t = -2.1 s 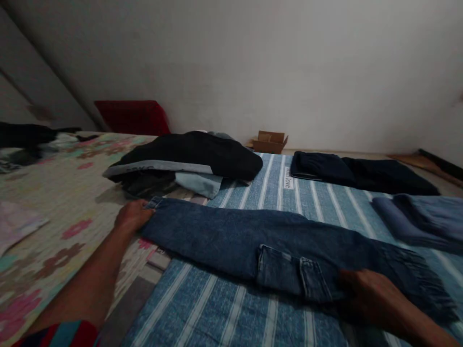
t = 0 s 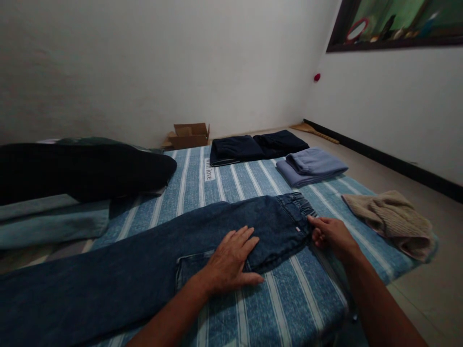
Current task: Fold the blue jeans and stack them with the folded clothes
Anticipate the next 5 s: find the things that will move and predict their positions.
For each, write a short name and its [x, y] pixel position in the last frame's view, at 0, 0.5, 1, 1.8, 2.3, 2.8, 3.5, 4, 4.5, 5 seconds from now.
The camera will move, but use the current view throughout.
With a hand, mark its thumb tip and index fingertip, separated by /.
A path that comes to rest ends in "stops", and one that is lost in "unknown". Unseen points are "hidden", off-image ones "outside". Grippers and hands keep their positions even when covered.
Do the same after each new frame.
blue cargo jeans: [174, 253] [173, 256] [174, 257] [173, 260] [176, 265] [174, 265] [161, 262] [164, 259] [165, 263] [165, 264]
left hand: [263, 284]/[262, 241] [249, 276]/[258, 248] [257, 284]/[263, 257] [284, 237]/[281, 232] [289, 249]/[282, 239] [272, 220]/[270, 231] [225, 204]/[216, 211] [223, 200]/[212, 208] [220, 200]/[225, 193] [218, 201]/[224, 198]
right hand: [307, 216]/[313, 229] [303, 226]/[310, 234] [302, 231]/[312, 240] [302, 235]/[313, 249] [262, 206]/[271, 211] [230, 192]/[236, 200] [228, 205]/[236, 208] [234, 211]/[243, 208] [234, 205]/[241, 205] [234, 205]/[236, 206]

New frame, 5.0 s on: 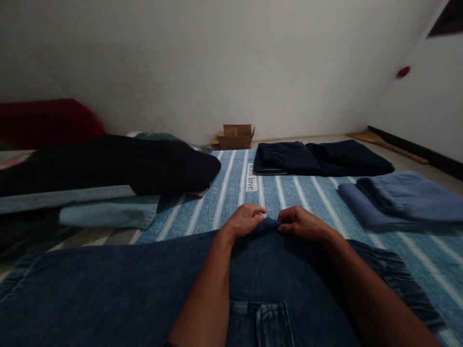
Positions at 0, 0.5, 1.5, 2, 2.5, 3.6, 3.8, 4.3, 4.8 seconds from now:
left hand: [262, 218]/[268, 215] [268, 223]/[269, 225] [265, 221]/[267, 223] [270, 225]/[271, 228] [268, 224]/[272, 226] [270, 222]/[275, 222] [269, 217]/[275, 219] [271, 212]/[272, 218] [266, 221]/[261, 226]
right hand: [281, 230]/[283, 232] [281, 232]/[284, 233] [274, 225]/[280, 229] [274, 228]/[277, 229] [273, 227]/[275, 227] [274, 223]/[276, 222] [274, 219]/[276, 221] [273, 216]/[275, 220] [273, 216]/[275, 218]

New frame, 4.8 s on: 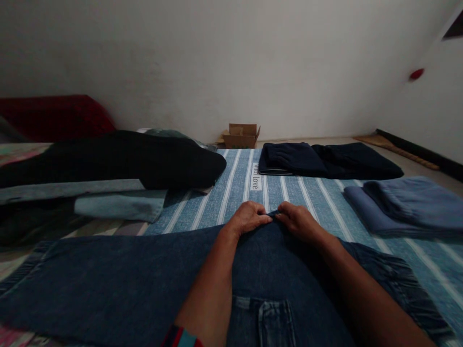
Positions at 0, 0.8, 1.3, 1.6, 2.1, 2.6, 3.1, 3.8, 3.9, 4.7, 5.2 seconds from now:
blue cargo jeans: [200, 279] [205, 271] [210, 267] [210, 269] [210, 274] [213, 271] [214, 271] stops
left hand: [270, 220]/[265, 224] [266, 216]/[268, 213] [275, 228]/[279, 229] [277, 229]/[282, 228] [285, 232]/[282, 228] [293, 233]/[283, 226] stops
right hand: [278, 215]/[279, 217] [275, 217]/[276, 215] [276, 215]/[275, 214] [276, 216]/[274, 217] [300, 230]/[310, 236] [324, 245]/[336, 243] [331, 242]/[343, 246] [328, 269]/[327, 265] [329, 272]/[333, 273] [328, 267]/[321, 270] [330, 269]/[325, 272]

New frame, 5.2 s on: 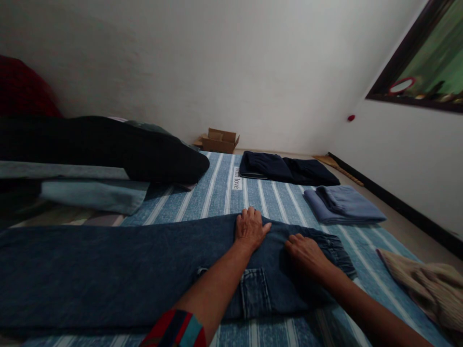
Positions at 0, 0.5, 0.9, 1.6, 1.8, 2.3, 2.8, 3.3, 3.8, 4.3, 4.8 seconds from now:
blue cargo jeans: [197, 264] [197, 264] [197, 263] [197, 263] [196, 262] [196, 262] [196, 260] [194, 257] [195, 253] stops
left hand: [269, 223]/[260, 218] [269, 224]/[260, 219] [269, 224]/[261, 219] [273, 228]/[260, 219] [273, 227]/[260, 219] [272, 228]/[259, 219] [271, 226]/[260, 218] [270, 229]/[263, 222] [285, 247]/[276, 227] [289, 251]/[279, 227] [292, 256]/[281, 229]
right hand: [293, 249]/[289, 253] [296, 280]/[291, 282] [295, 278]/[290, 282] [292, 265]/[294, 269] [283, 246]/[281, 241] [282, 255]/[291, 236] [284, 260]/[298, 239] [283, 260]/[293, 237] [282, 263]/[292, 241] [286, 268]/[290, 244] [295, 301]/[290, 275]

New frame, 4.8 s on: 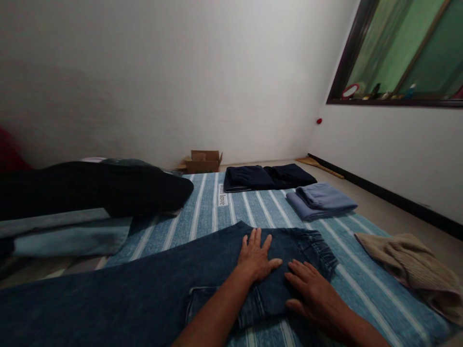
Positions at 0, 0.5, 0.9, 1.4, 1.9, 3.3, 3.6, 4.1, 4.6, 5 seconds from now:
left hand: [282, 259]/[270, 236] [285, 264]/[270, 236] [286, 269]/[270, 236] [279, 264]/[268, 236] [278, 266]/[267, 236] [285, 274]/[267, 235] [282, 275]/[264, 233] [269, 263]/[256, 232] stops
right hand: [290, 304]/[283, 279] [301, 300]/[296, 307] [296, 303]/[299, 312] [268, 260]/[274, 241] [268, 261]/[275, 242] [266, 254]/[263, 243] [265, 248]/[265, 236] unknown

